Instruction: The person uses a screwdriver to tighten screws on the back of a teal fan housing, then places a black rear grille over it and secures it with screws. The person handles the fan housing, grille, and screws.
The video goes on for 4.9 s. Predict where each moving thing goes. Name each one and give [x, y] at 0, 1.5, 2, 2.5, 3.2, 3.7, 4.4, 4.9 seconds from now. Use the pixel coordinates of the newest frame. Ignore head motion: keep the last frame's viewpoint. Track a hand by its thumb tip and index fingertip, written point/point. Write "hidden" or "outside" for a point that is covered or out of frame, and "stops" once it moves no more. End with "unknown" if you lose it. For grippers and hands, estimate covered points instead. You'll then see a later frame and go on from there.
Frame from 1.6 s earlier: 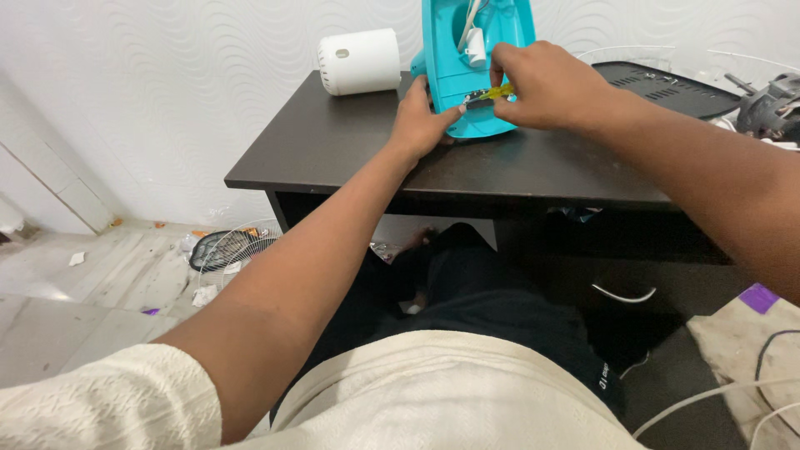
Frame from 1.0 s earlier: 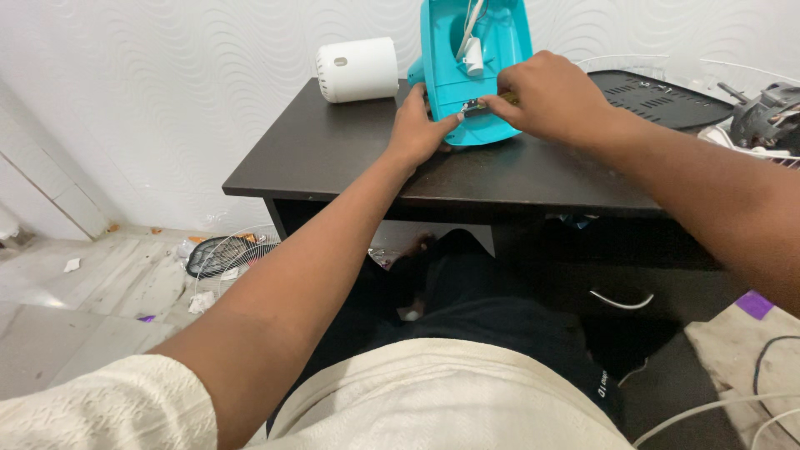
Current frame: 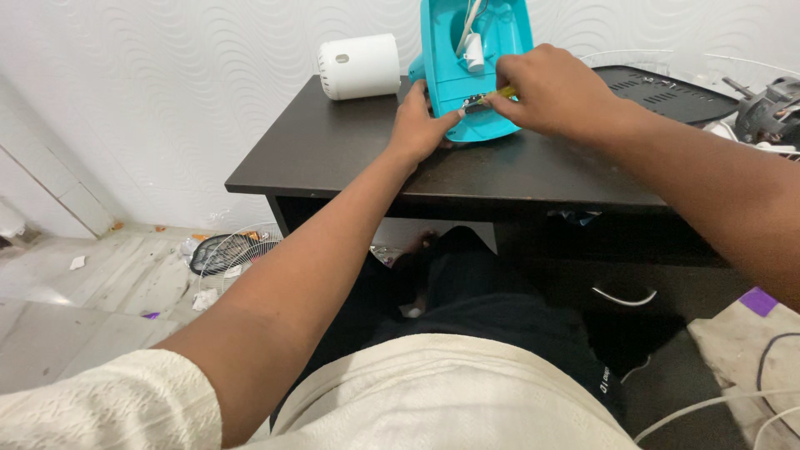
yellow screwdriver: [500, 94] [496, 93] [492, 97] [488, 97] [486, 97] [492, 100] [489, 102] [474, 106]
right hand: [493, 102]/[505, 85] [485, 105]/[505, 95] [489, 107]/[504, 95] [485, 106]/[498, 94] [486, 107]/[502, 96] [489, 112]/[494, 94] [488, 113]/[492, 96] [481, 111]/[491, 106]

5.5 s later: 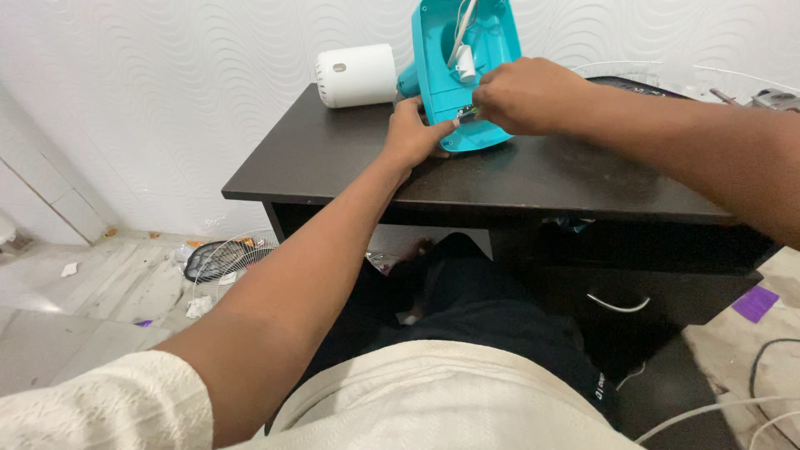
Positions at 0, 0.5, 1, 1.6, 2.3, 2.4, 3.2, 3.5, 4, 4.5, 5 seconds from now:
yellow screwdriver: [472, 111] [474, 111] [476, 113] [483, 112] [470, 116] [471, 113] [494, 109] [474, 117] [478, 114] [547, 105] [542, 107]
left hand: [456, 123]/[446, 108] [458, 123]/[450, 110] [457, 124]/[446, 110] [459, 123]/[448, 112] [458, 122]/[447, 109] [458, 122]/[449, 111] [459, 125]/[449, 111] [460, 124]/[453, 114] [458, 124]/[446, 113] [445, 102]/[443, 106] [439, 102]/[440, 105]
right hand: [483, 120]/[488, 108] [477, 113]/[492, 109] [489, 125]/[488, 110] [479, 124]/[490, 126] [478, 122]/[485, 118] [478, 117]/[485, 114] [486, 120]/[486, 105] [482, 126]/[489, 120] [486, 117]/[493, 110] [535, 112]/[540, 100] [530, 113]/[534, 106]

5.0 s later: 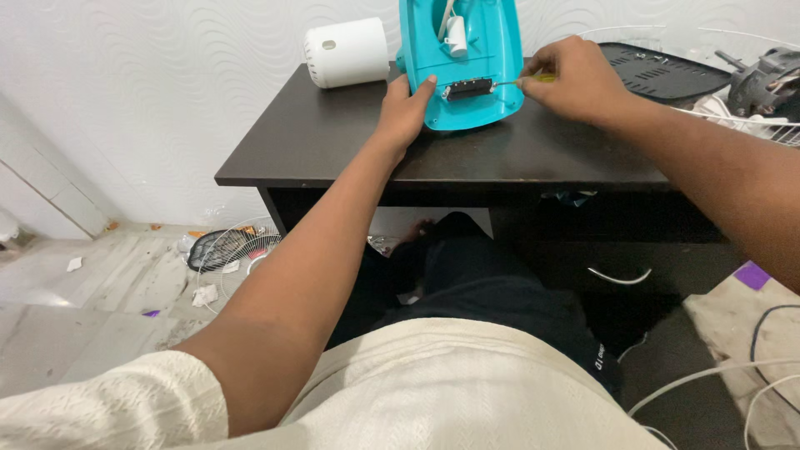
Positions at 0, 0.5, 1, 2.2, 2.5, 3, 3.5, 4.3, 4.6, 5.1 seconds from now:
yellow screwdriver: [538, 79] [517, 85] [515, 86] [636, 20] [693, 11] [682, 29] [685, 30] [661, 44] [664, 30] [549, 40]
left hand: [431, 77]/[433, 80] [425, 84]/[425, 85] [422, 86]/[424, 90] [454, 52]/[458, 24] [451, 59]/[448, 13] [437, 61]/[431, 23] [439, 63]/[428, 35] [434, 50]/[428, 42] stops
right hand: [525, 85]/[529, 78] [523, 83]/[524, 83] [524, 82]/[523, 86] [638, 40]/[642, 39] [679, 42]/[679, 37] [680, 56]/[674, 53] [673, 60]/[684, 54] [660, 62]/[678, 45] [657, 50]/[678, 41] [535, 62]/[536, 52]

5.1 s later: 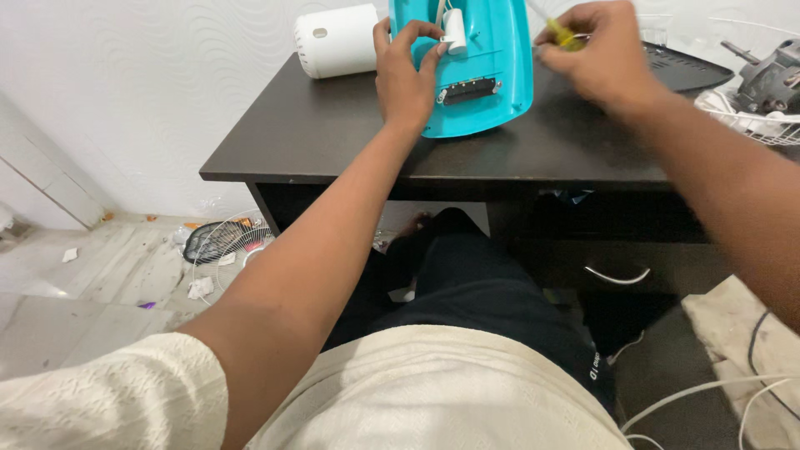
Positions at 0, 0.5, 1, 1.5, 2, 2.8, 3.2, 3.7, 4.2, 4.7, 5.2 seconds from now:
teal fan housing: [470, 63] [464, 70] [458, 71] [460, 68] [462, 62] [464, 57] [464, 58] [464, 56] [479, 52] stops
yellow screwdriver: [560, 32] [490, 64] [476, 33] [472, 25] [469, 25] [459, 25] [467, 46] [491, 49] [494, 137] [490, 122] [495, 114]
white cylindrical capacitor: [455, 29] [455, 31] [451, 27] [454, 25] [454, 25] hidden hidden [461, 35] [472, 37] stops
left hand: [441, 47]/[435, 40] [442, 53]/[436, 42] [442, 50]/[435, 43] [444, 52]/[436, 41] [444, 52]/[433, 42] [444, 52]/[433, 42] [442, 52]/[434, 43] [425, 55]/[439, 34] [440, 82]/[449, 38] [444, 69]/[444, 36] [475, 70]/[455, 50]
right hand: [545, 56]/[546, 45] [471, 80]/[469, 74] [454, 53]/[459, 42] [454, 47]/[457, 36] [450, 49]/[458, 37] [450, 45]/[457, 22] [458, 61]/[460, 48] [472, 52]/[474, 35] [480, 152]/[481, 127] [467, 144]/[482, 124] [472, 135]/[478, 126]

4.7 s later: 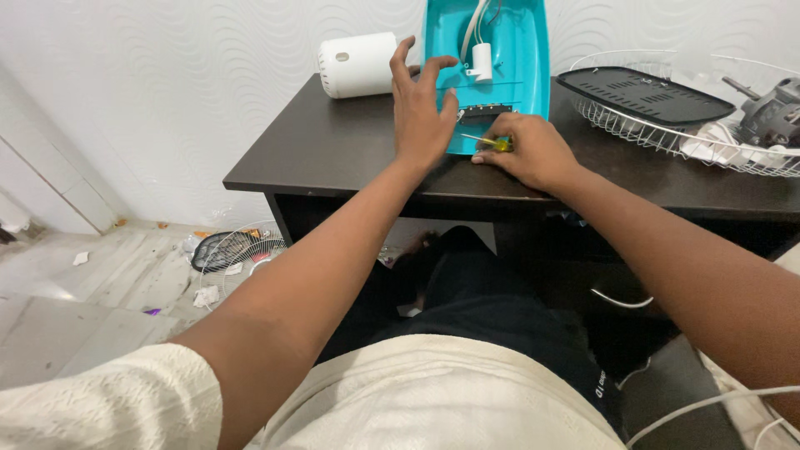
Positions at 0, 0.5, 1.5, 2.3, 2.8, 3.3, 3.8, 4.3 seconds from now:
yellow screwdriver: [496, 143] [501, 136] [535, 47] [524, 35] [519, 38] [519, 71] [519, 67] [514, 55]
white cylindrical capacitor: [482, 61] [482, 61] [484, 54] [484, 48] [483, 48] [487, 45] [492, 38] [495, 45]
left hand: [452, 92]/[453, 61] [482, 94]/[464, 74] [483, 73]/[477, 67] [486, 70]/[480, 63] [487, 68]/[478, 64] [486, 64]/[478, 60] [485, 70]/[473, 62] [479, 75]/[470, 81]
right hand: [473, 163]/[488, 144] [478, 155]/[484, 146] [504, 64]/[509, 53] [493, 61]/[498, 50] [497, 54]/[499, 62] [486, 47]/[490, 63] [490, 54]/[496, 61] [488, 59]/[491, 61]

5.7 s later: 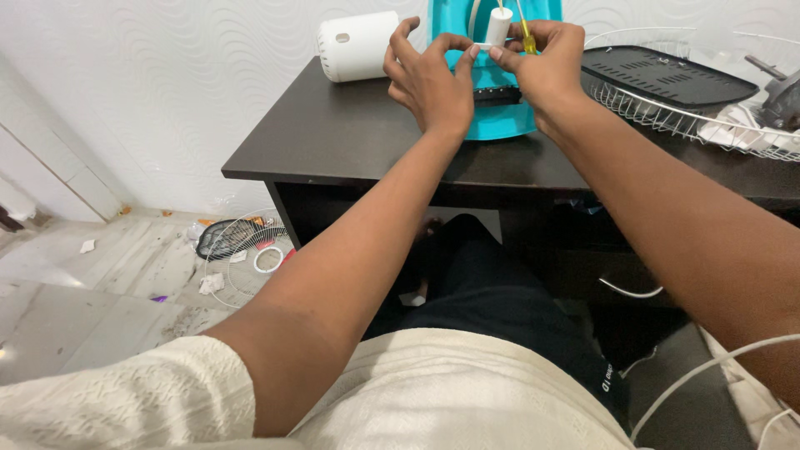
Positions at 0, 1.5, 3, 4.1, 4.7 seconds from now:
teal fan housing: [495, 67] [500, 65] [497, 63] [496, 49] [496, 51]
yellow screwdriver: [528, 39] [525, 32] [506, 20] [514, 8] [514, 5]
white cylindrical capacitor: [499, 27] [503, 28] [491, 36] stops
left hand: [475, 54]/[468, 56] [484, 52]/[480, 39] [479, 54]/[472, 50] [476, 58]/[470, 54] [476, 57]/[470, 57]
right hand: [491, 53]/[501, 39] [501, 46]/[508, 50] [520, 26]/[530, 19] [494, 15]/[509, 4] [494, 11]/outside

